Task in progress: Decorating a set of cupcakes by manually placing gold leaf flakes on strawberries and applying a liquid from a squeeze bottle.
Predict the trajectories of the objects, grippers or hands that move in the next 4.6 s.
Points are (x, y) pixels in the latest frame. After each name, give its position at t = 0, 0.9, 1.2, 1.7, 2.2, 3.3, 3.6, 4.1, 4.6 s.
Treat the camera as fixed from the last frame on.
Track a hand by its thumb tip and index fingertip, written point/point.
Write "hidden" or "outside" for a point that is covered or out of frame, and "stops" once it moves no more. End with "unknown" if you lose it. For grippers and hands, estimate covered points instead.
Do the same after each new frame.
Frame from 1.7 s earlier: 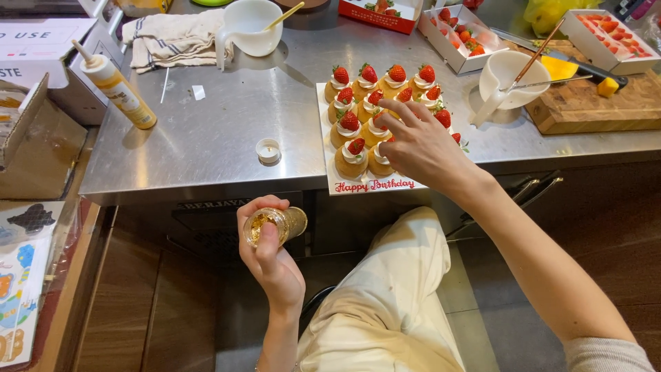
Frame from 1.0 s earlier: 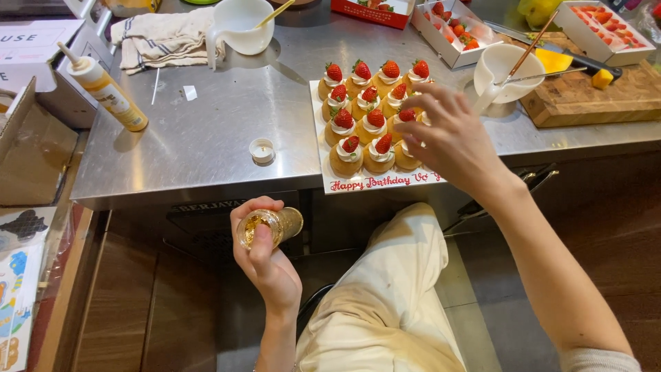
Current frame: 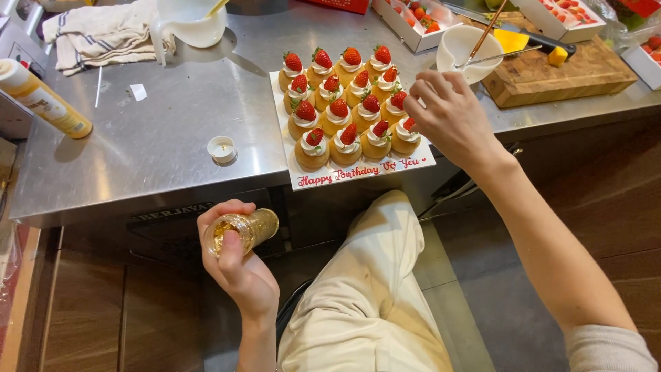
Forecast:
clear jar of gold leaf flakes: (243, 231) (241, 230) (245, 230) (244, 229) (252, 230) (265, 255) (273, 252) (285, 247) (299, 251)
gold leaf flake: hidden hidden hidden hidden hidden hidden hidden (325, 272) (315, 251)
left hand: (232, 233)/(238, 211) (231, 233)/(236, 210) (236, 232)/(241, 211) (235, 233)/(239, 210) (250, 230)/(253, 209) (316, 348)/(290, 225) (321, 330)/(298, 221) (308, 248)/(292, 228) (316, 250)/(310, 232)
right hand: (422, 106)/(415, 99) (422, 110)/(409, 95) (420, 111)/(407, 98) (410, 120)/(404, 100) (408, 109)/(416, 112) (327, 259)/(316, 250) (331, 251)/(329, 252) (327, 259)/(326, 258) (325, 246)/(331, 250)

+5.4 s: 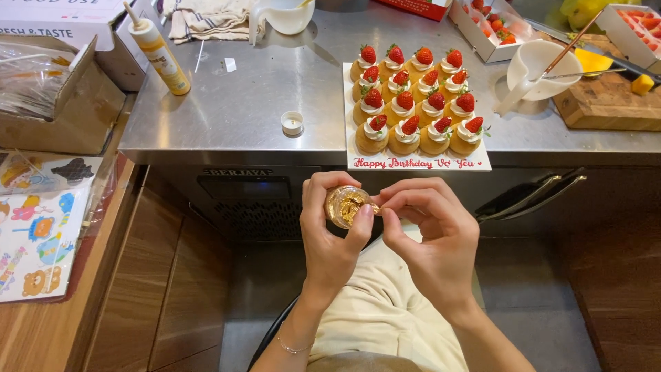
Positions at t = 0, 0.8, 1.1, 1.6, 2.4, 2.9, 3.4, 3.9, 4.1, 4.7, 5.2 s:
clear jar of gold leaf flakes: (347, 206) (287, 186) (284, 184) (283, 182) (292, 186) (320, 199) (295, 187) (283, 183) (287, 186) (320, 208) (322, 207)
gold leaf flake: (374, 209) hidden hidden hidden (501, 78) hidden hidden hidden hidden (510, 79) (490, 86)
left hand: (366, 207)/(356, 191) (290, 189)/(290, 170) (286, 186)/(286, 170) (282, 186)/(283, 169) (287, 187)/(290, 169) (325, 199)/(324, 180) (291, 188)/(295, 173) (273, 184)/(279, 169) (277, 186)/(283, 169) (319, 208)/(320, 188) (322, 207)/(323, 186)
right hand: (381, 211)/(385, 211) (401, 71)/(408, 70) (399, 46)/(402, 46) (387, 53)/(391, 52) (508, 74)/(510, 75) (466, 82)/(472, 84) (387, 62)/(392, 61) (401, 43)/(407, 44) (412, 51)/(419, 53) (518, 73)/(525, 71) (496, 80)/(502, 81)

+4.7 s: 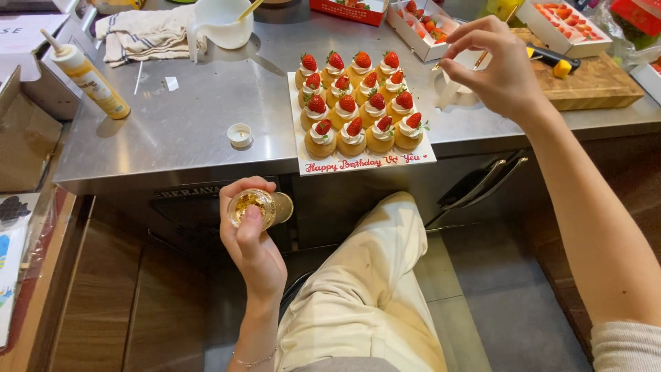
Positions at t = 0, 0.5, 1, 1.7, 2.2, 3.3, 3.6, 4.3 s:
clear jar of gold leaf flakes: (260, 209) (263, 208) (248, 196) (232, 190) (230, 191) (224, 191) (229, 190) (261, 195)
gold leaf flake: (435, 68) (418, 77) hidden hidden hidden hidden hidden hidden
left hand: (258, 209)/(260, 189) (261, 207)/(263, 187) (236, 195)/(244, 179) (218, 190)/(228, 179) (211, 191)/(224, 180) (205, 189)/(218, 179) (215, 188)/(226, 176) (269, 191)/(270, 180)
right hand: (440, 63)/(446, 60) (422, 71)/(428, 71) (383, 67)/(388, 69) (337, 48)/(342, 49) (331, 46)/(335, 47) (324, 54)/(326, 51) (368, 34)/(367, 33) (297, 177)/(284, 181)

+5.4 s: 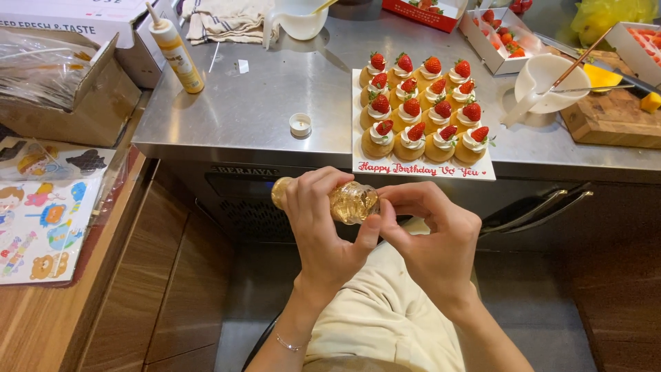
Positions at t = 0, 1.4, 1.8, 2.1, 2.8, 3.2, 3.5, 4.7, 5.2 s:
clear jar of gold leaf flakes: (330, 199) (333, 201) (306, 202) (298, 199) (298, 196) (299, 196) (296, 195) (299, 194) (302, 193)
left hand: (375, 215)/(348, 181) (366, 214)/(337, 178) (315, 211)/(307, 181) (306, 207)/(296, 180) (307, 205)/(294, 178) (307, 205)/(295, 177) (303, 204)/(292, 176) (308, 202)/(298, 176) (311, 201)/(300, 176)
right hand: (380, 205)/(386, 199) (372, 204)/(373, 198) (473, 58)/(479, 61) (447, 61)/(453, 63) (442, 68)/(448, 72) (460, 56)/(460, 56) (448, 68)/(450, 68) (442, 64)/(444, 68) (449, 61)/(450, 66)

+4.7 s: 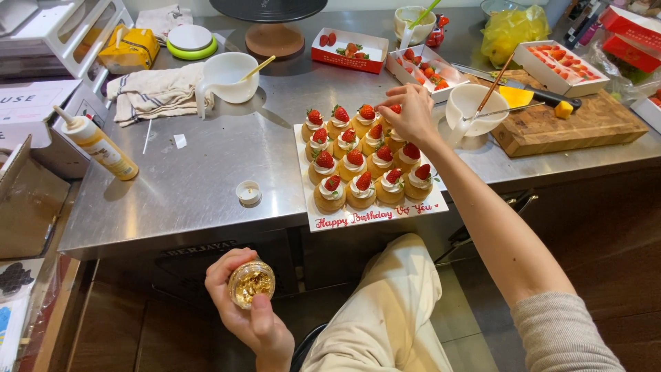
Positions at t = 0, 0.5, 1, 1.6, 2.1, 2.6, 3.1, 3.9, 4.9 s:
clear jar of gold leaf flakes: (251, 283) (254, 282) (258, 283) (252, 279) (250, 278) (251, 279) (252, 278) (157, 299) (142, 322)
left hand: (261, 292)/(247, 262) (263, 291)/(249, 261) (267, 293)/(254, 261) (260, 285)/(247, 257) (258, 285)/(246, 258) (257, 286)/(247, 258) (259, 284)/(249, 257) (103, 317)/(134, 280) (88, 340)/(118, 296)
right hand: (375, 106)/(379, 109) (381, 102)/(383, 106) (384, 113)/(381, 106) (372, 115)/(379, 114) (384, 105)/(387, 100) (374, 113)/(376, 111) (384, 103)/(384, 98) (233, 195)/(255, 156) (249, 224)/(257, 198)

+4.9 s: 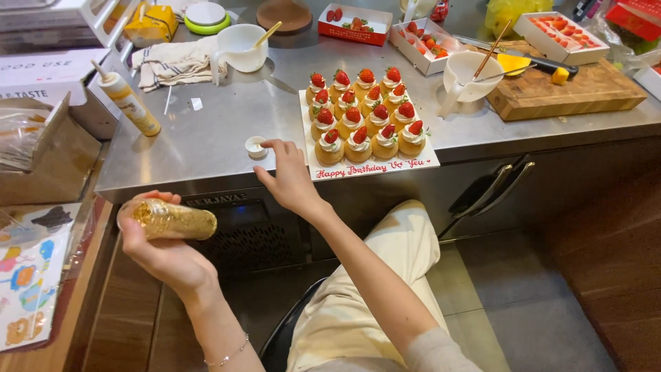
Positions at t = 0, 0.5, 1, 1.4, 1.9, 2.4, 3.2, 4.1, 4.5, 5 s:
clear jar of gold leaf flakes: (169, 220) (220, 206) (323, 205) (361, 257) (361, 236) (372, 242) (359, 255) (349, 58) outside (306, 39)
white jar lid: (256, 147) (260, 142) (343, 203) (380, 243) (386, 226) (384, 226) (377, 236) (356, 13) outside (303, 14)
left hand: (130, 223)/(150, 199) (192, 197)/(216, 186) (333, 199)/(336, 198) (384, 299)/(386, 257) (379, 228)/(381, 221) (405, 243)/(384, 226) (386, 275)/(399, 254) (351, 238)/(349, 245) outside (319, 35)/(298, 22)
right hand: (257, 167)/(264, 145) (244, 147)/(261, 124) (329, 220)/(346, 190) (378, 265)/(356, 234) (356, 247)/(404, 227) (381, 250)/(368, 218) (381, 248)/(363, 240) (370, 214)/(386, 227) (536, 109)/(494, 103) (556, 179)/(530, 175)

